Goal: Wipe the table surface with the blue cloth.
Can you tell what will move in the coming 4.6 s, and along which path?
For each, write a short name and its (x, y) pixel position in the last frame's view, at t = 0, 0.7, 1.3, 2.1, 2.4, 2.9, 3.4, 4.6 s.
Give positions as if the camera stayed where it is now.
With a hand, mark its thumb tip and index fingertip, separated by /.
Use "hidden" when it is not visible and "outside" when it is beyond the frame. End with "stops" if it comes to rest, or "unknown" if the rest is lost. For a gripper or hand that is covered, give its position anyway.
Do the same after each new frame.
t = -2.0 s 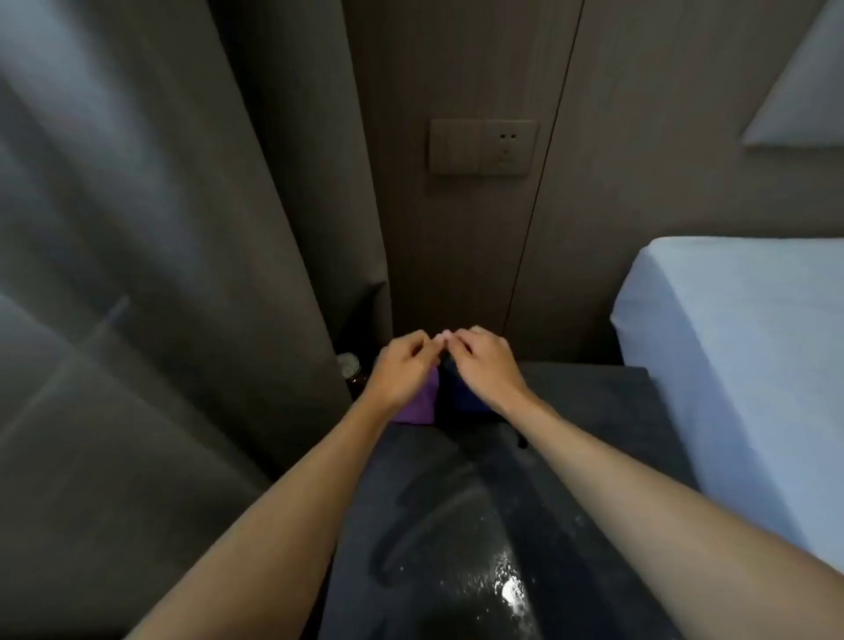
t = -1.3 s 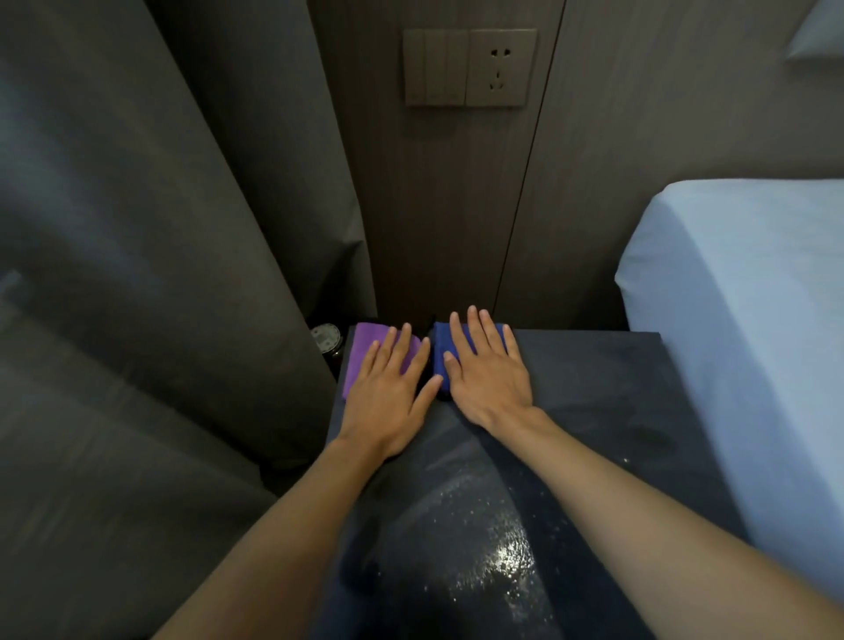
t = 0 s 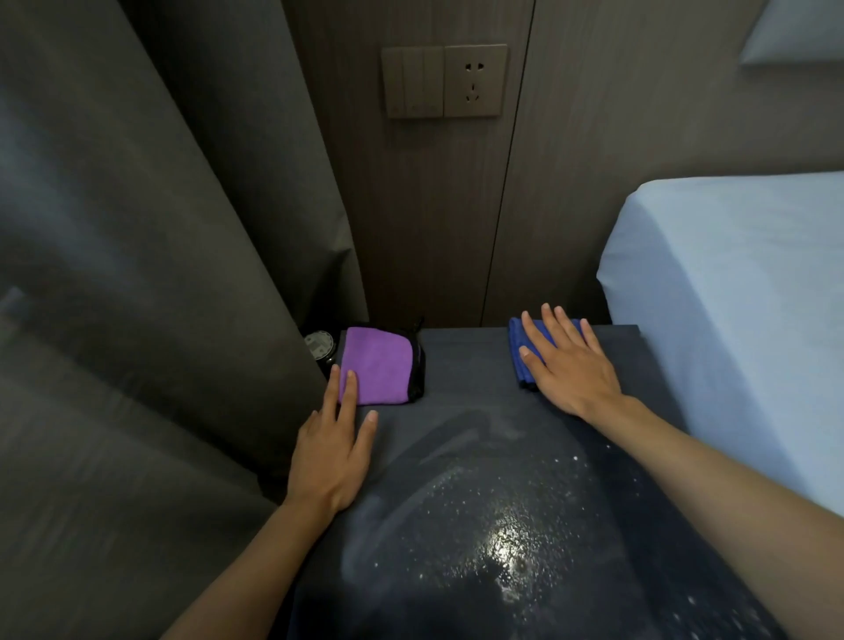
blue cloth with dark backing: (545, 351) (607, 369) (503, 426) (409, 441) (382, 436) (377, 479) (472, 477) (653, 475)
left hand: (375, 411)/(352, 366) (365, 411)/(353, 367) (361, 408)/(348, 365) (346, 419)/(354, 386) (344, 416)/(354, 387) (355, 432)/(358, 398) (372, 465)/(358, 419) (356, 452)/(352, 419)
right hand: (525, 346)/(530, 310) (589, 365)/(611, 333) (475, 416)/(520, 387) (383, 433)/(427, 399) (345, 447)/(379, 397) (344, 506)/(338, 457) (459, 494)/(430, 449) (623, 460)/(664, 429)

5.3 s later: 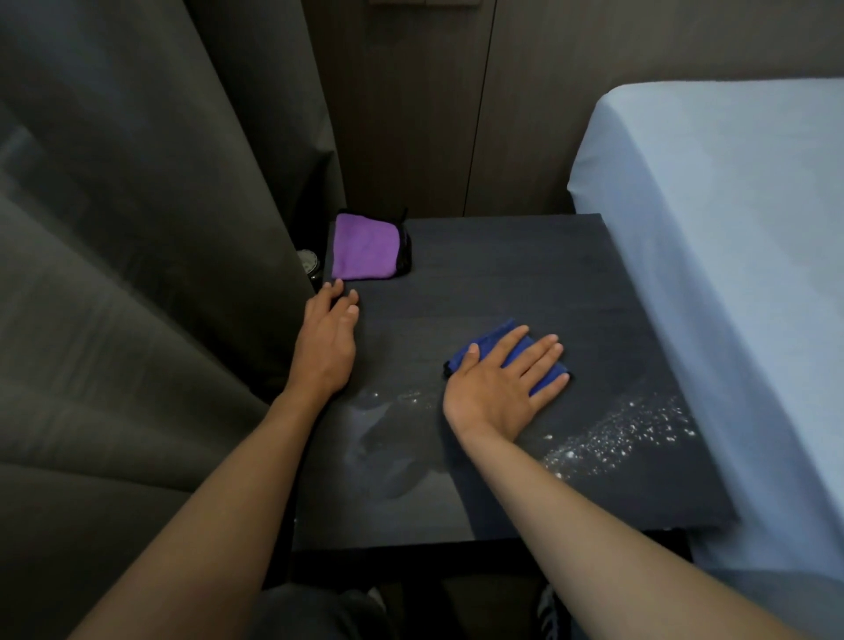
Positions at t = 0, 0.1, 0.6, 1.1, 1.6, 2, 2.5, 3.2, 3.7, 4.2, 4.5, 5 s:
blue cloth with dark backing: (508, 364) (507, 363) (471, 352) (407, 331) (375, 338) (365, 362) (348, 416) (391, 428) (452, 421) (530, 403) (576, 376) (618, 367)
left hand: (346, 305)/(349, 292) (345, 305)/(350, 292) (344, 303)/(352, 290) (338, 304)/(350, 293) (354, 302)/(352, 287) (366, 317)/(353, 288) (360, 312)/(351, 283) (375, 326)/(351, 288) (364, 324)/(350, 288) (357, 324)/(349, 287) stops
right hand: (478, 348)/(527, 330) (475, 347)/(525, 330) (441, 334)/(495, 324) (374, 322)/(422, 298) (315, 365)/(336, 308) (308, 393)/(314, 346) (332, 428)/(315, 397) (389, 448)/(349, 413) (451, 445)/(410, 410) (526, 419)/(490, 383) (567, 389)/(535, 353) (612, 367)/(599, 324)

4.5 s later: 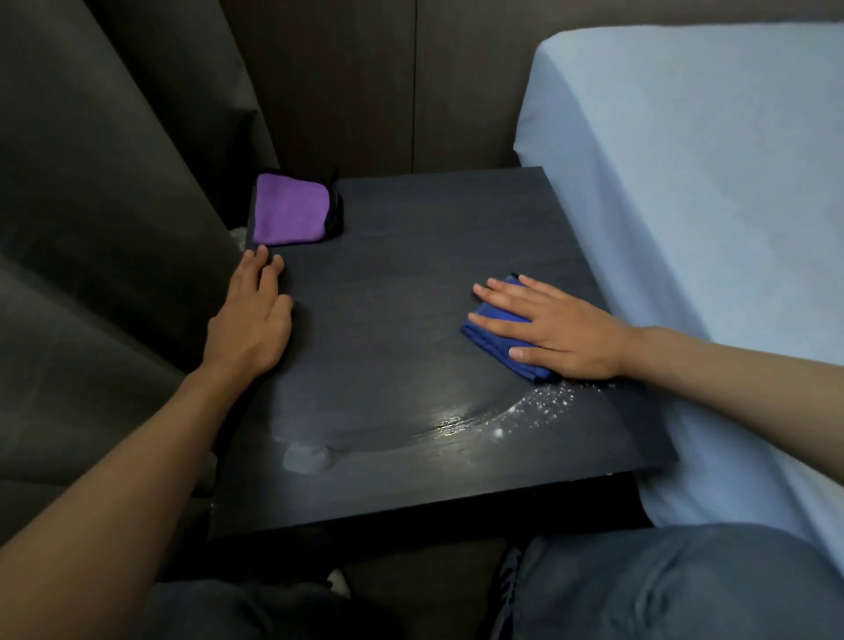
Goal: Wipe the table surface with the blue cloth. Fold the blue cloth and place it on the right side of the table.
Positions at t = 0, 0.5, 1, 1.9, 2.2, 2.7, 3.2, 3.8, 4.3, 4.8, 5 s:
blue cloth with dark backing: (514, 330) (558, 318) (592, 362) (435, 403) (345, 399) (262, 436) (437, 460) (596, 431) (674, 413) (533, 274) (537, 202)
left hand: (280, 292)/(274, 255) (280, 291)/(274, 256) (282, 293)/(273, 256) (286, 293)/(272, 255) (289, 294)/(272, 255) (299, 297)/(274, 252) (296, 296)/(273, 253) (285, 300)/(268, 259) (286, 301)/(268, 260) (431, 245)/(450, 262) (490, 198)/(495, 218)
right hand: (506, 344)/(474, 310) (551, 317)/(538, 276) (574, 357)/(609, 324) (407, 385)/(463, 362) (309, 390)/(361, 346) (230, 474)/(221, 411) (440, 483)/(393, 444) (596, 442)/(573, 390) (700, 418)/(670, 386) (566, 258)/(517, 251) (572, 184)/(504, 167)

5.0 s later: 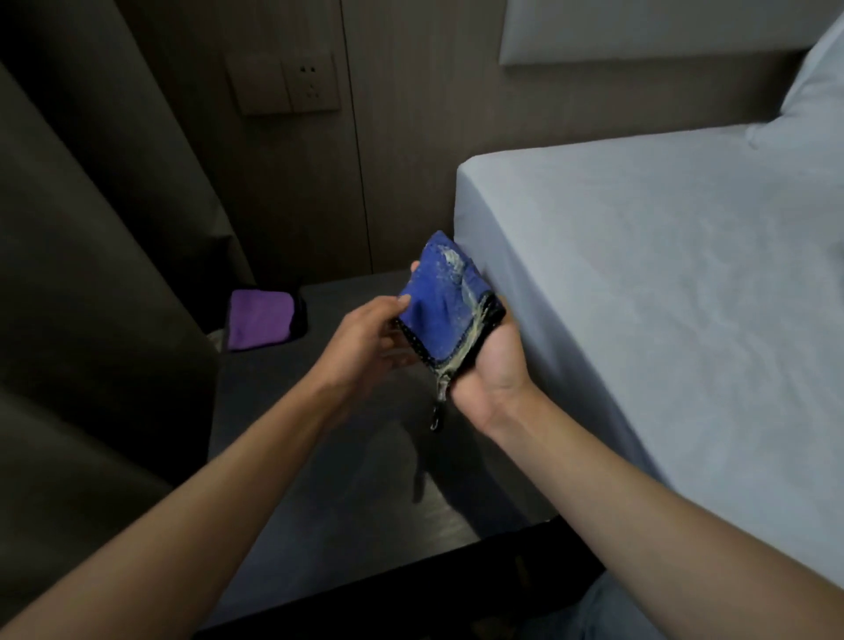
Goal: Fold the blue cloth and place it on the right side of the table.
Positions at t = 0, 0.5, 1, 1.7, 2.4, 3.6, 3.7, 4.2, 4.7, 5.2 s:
blue cloth with dark backing: (446, 303) (380, 192) (341, 64) outside outside outside outside outside (305, 87) (277, 172)
left hand: (410, 305)/(420, 316) (382, 185)/(382, 184) (296, 11)/(263, 36) unknown
right hand: (466, 290)/(418, 281) (379, 151)/(348, 168) (381, 3)/(330, 34) outside outside unknown

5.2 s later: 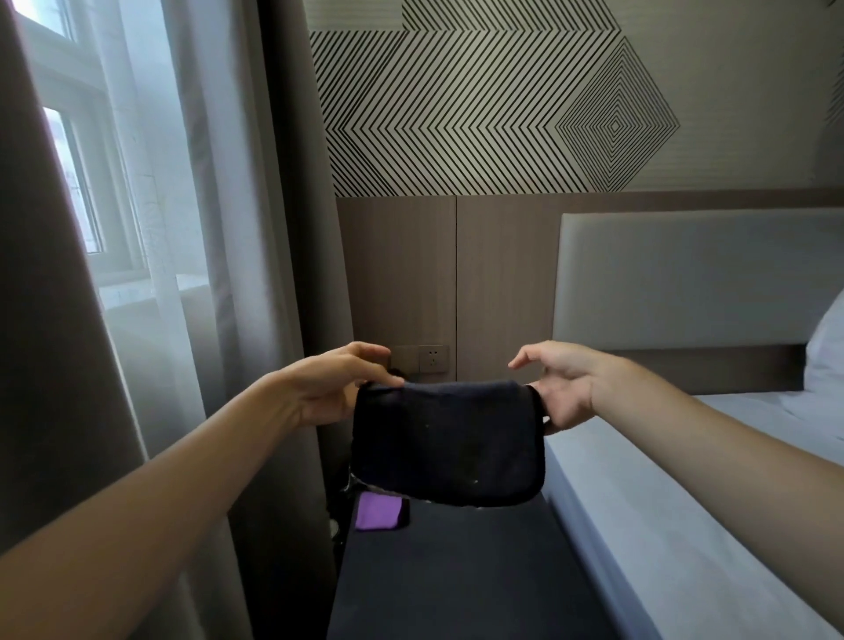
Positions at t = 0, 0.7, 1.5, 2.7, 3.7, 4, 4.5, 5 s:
blue cloth with dark backing: (448, 442) (439, 383) (448, 421) (443, 372) (452, 373) (463, 394) (503, 459) (520, 513)
left hand: (402, 390)/(400, 359) (403, 332)/(394, 342) (447, 379)/(451, 394) (429, 349)/(444, 325) (419, 329)/(439, 335) (432, 363)/(455, 383) (487, 454)/(494, 456) (498, 515)/(501, 509)
right hand: (507, 373)/(505, 395) (505, 374)/(498, 328) (470, 320)/(464, 322) (460, 343)/(446, 364) (482, 358)/(471, 316) (485, 383)/(476, 367) (511, 435)/(508, 433) (529, 487)/(528, 491)

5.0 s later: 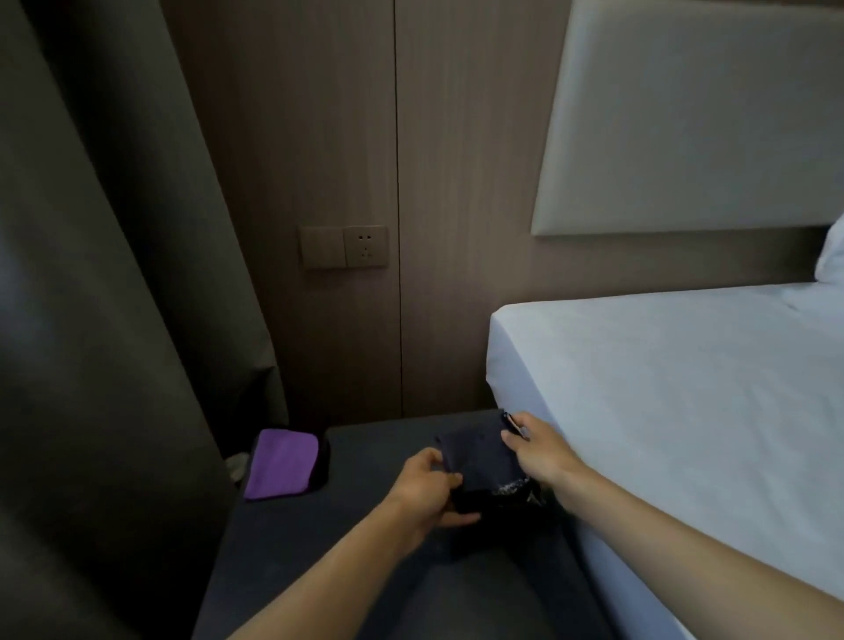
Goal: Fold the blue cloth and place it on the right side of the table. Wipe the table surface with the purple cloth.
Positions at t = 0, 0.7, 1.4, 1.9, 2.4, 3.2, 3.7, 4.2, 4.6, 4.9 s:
blue cloth with dark backing: (485, 465) (476, 439) stops
purple cloth with black trim: (285, 463) (285, 463) (285, 463) (274, 460) (314, 453) (395, 449) (365, 473) (273, 490) (244, 533) (261, 555)
left hand: (454, 478)/(459, 469) (454, 435)/(444, 423) (391, 427)/(384, 390) (278, 465)/(275, 432) (319, 459)/(313, 427) (394, 457)/(398, 425) (362, 485)/(371, 448) (276, 500)/(269, 460) (249, 541)/(222, 509) (274, 569)/(242, 529)
right hand: (499, 429)/(498, 432) (489, 412)/(499, 418) (432, 422)/(435, 387) (276, 459)/(289, 427) (321, 452)/(323, 422) (393, 454)/(410, 423) (360, 482)/(389, 449) (274, 491)/(280, 453) (246, 538)/(230, 504) (274, 561)/(255, 522)

